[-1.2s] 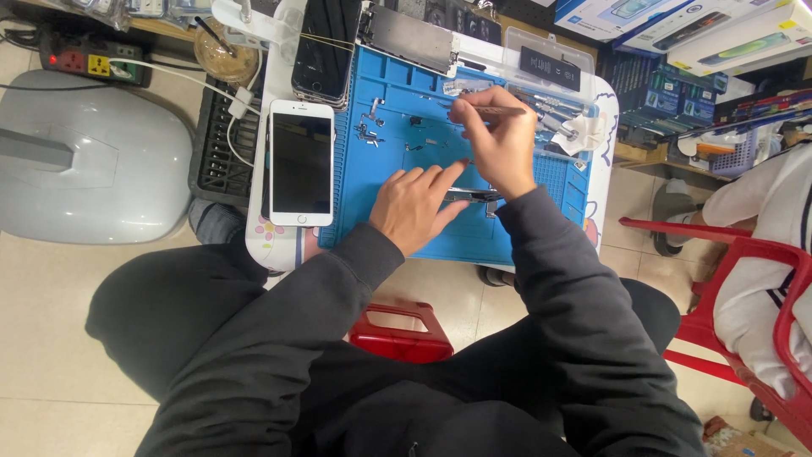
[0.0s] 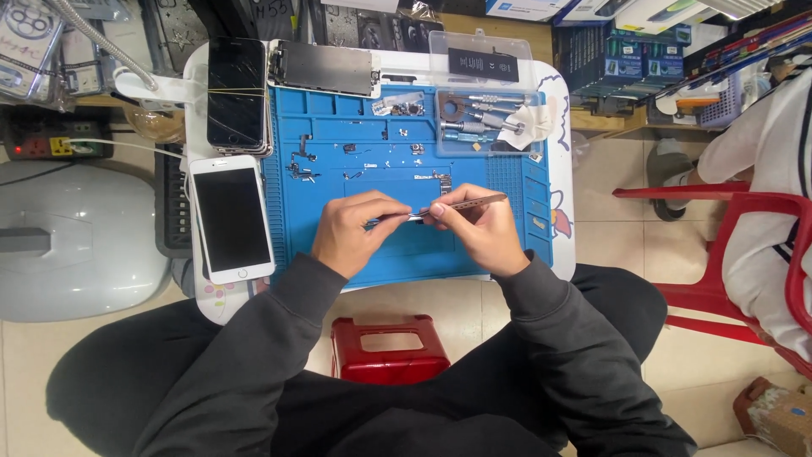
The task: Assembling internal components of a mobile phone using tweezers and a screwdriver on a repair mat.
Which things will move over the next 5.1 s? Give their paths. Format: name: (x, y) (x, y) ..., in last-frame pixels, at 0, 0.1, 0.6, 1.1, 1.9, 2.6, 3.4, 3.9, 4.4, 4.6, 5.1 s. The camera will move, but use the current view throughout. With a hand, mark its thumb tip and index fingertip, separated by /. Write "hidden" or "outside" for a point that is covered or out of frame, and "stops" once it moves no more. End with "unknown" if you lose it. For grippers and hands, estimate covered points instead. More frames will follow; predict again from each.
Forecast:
metal tweezers: (469, 203) (470, 203) (486, 210) (457, 232) (454, 232) (458, 233) (432, 235) (423, 231) stops
left hand: (404, 212)/(413, 211) (404, 213)/(413, 212) (403, 207)/(407, 207) (400, 206)/(404, 204) (400, 208)/(405, 205) (401, 208)/(405, 205) (387, 190)/(396, 198) stops
right hand: (427, 205)/(427, 207) (428, 206)/(426, 208) (445, 206)/(451, 191) (427, 218)/(419, 221) (424, 219)/(416, 224) (425, 217)/(420, 222) (406, 235)/(406, 232) (399, 226)/(399, 223) stops

